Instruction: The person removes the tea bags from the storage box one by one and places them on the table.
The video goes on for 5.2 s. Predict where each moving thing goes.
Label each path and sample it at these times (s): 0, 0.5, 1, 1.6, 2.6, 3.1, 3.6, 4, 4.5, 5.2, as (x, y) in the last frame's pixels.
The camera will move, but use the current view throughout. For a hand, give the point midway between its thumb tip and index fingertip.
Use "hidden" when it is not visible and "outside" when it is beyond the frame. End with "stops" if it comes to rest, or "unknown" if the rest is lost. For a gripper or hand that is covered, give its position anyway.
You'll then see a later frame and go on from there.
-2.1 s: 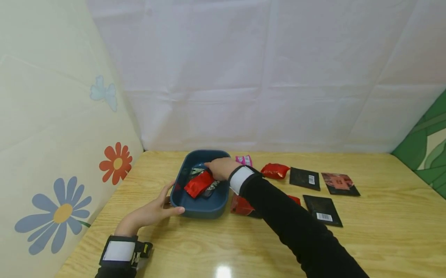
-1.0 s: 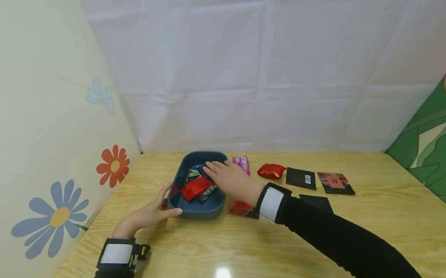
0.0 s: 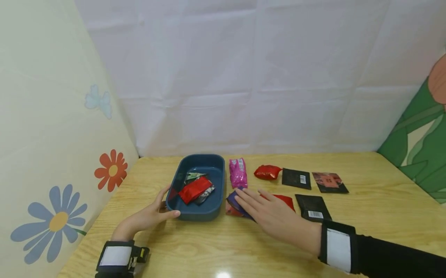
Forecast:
dark purple tea bag: (236, 203) (269, 207) (294, 206) (317, 205) (342, 205) (342, 205) (339, 207) (347, 207) stops
right hand: (253, 208) (284, 209) (310, 210) (336, 210) (363, 212) (356, 213) (347, 212) (341, 208) (321, 200) (284, 198)

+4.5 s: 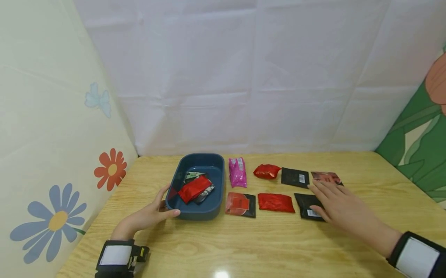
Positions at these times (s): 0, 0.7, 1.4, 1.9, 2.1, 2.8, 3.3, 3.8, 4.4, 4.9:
flat red tea bag: (194, 188) (194, 188) (194, 188) (194, 188) (194, 188) (194, 188) (188, 193) (184, 195) (183, 198) (182, 193)
right hand: (320, 199) (284, 197) (247, 187) (227, 179) (219, 177) (211, 184) (200, 188) (200, 192) (197, 194) (196, 191)

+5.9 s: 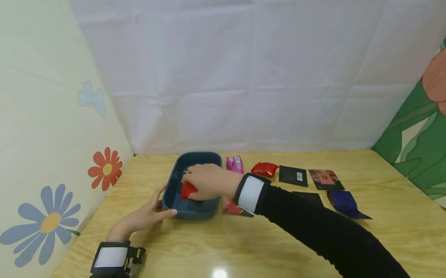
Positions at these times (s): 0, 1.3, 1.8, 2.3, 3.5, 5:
flat red tea bag: (189, 190) (225, 216) (237, 229) (237, 237) (238, 237) (243, 237)
right hand: (196, 191) (230, 219) (241, 234) (241, 241) (241, 242) (208, 187)

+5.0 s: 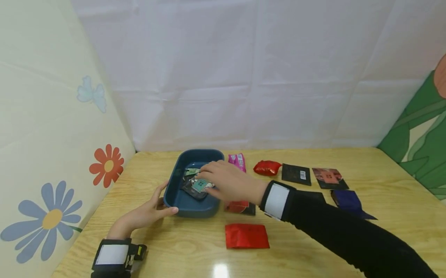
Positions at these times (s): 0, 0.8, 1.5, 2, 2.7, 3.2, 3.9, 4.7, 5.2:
black floral tea bag with teal label: (199, 187) (199, 187) (194, 189) (195, 189) (195, 188) (197, 185) (198, 183) (208, 201) (225, 208)
right hand: (210, 186) (199, 180) (204, 187) (205, 188) (206, 186) (207, 184) (206, 183) (213, 200) (229, 210)

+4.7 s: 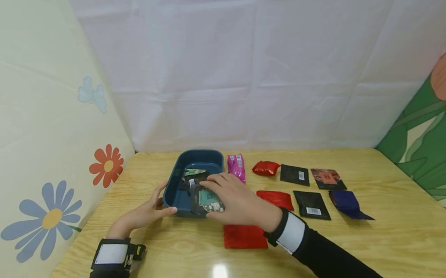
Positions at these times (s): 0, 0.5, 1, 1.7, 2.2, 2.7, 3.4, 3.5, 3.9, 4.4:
black floral tea bag with teal label: (208, 200) (225, 207) (240, 212) (260, 219) (281, 226) (284, 232) stops
right hand: (212, 200) (228, 209) (242, 216) (264, 220) (281, 229) (287, 237) (287, 236) (287, 236) (281, 233) (272, 222)

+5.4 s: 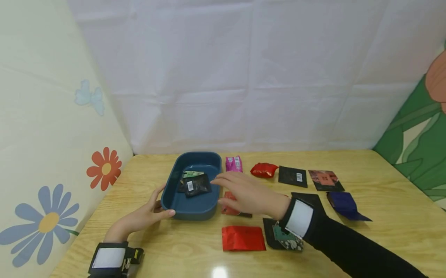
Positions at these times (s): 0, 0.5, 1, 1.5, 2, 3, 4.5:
black tea bag with barcode: (197, 185) (197, 185) (189, 184) (190, 188) (187, 189) (186, 191) (223, 189)
right hand: (224, 194) (201, 186) (192, 184) (194, 183) (200, 189) (199, 192) (225, 189)

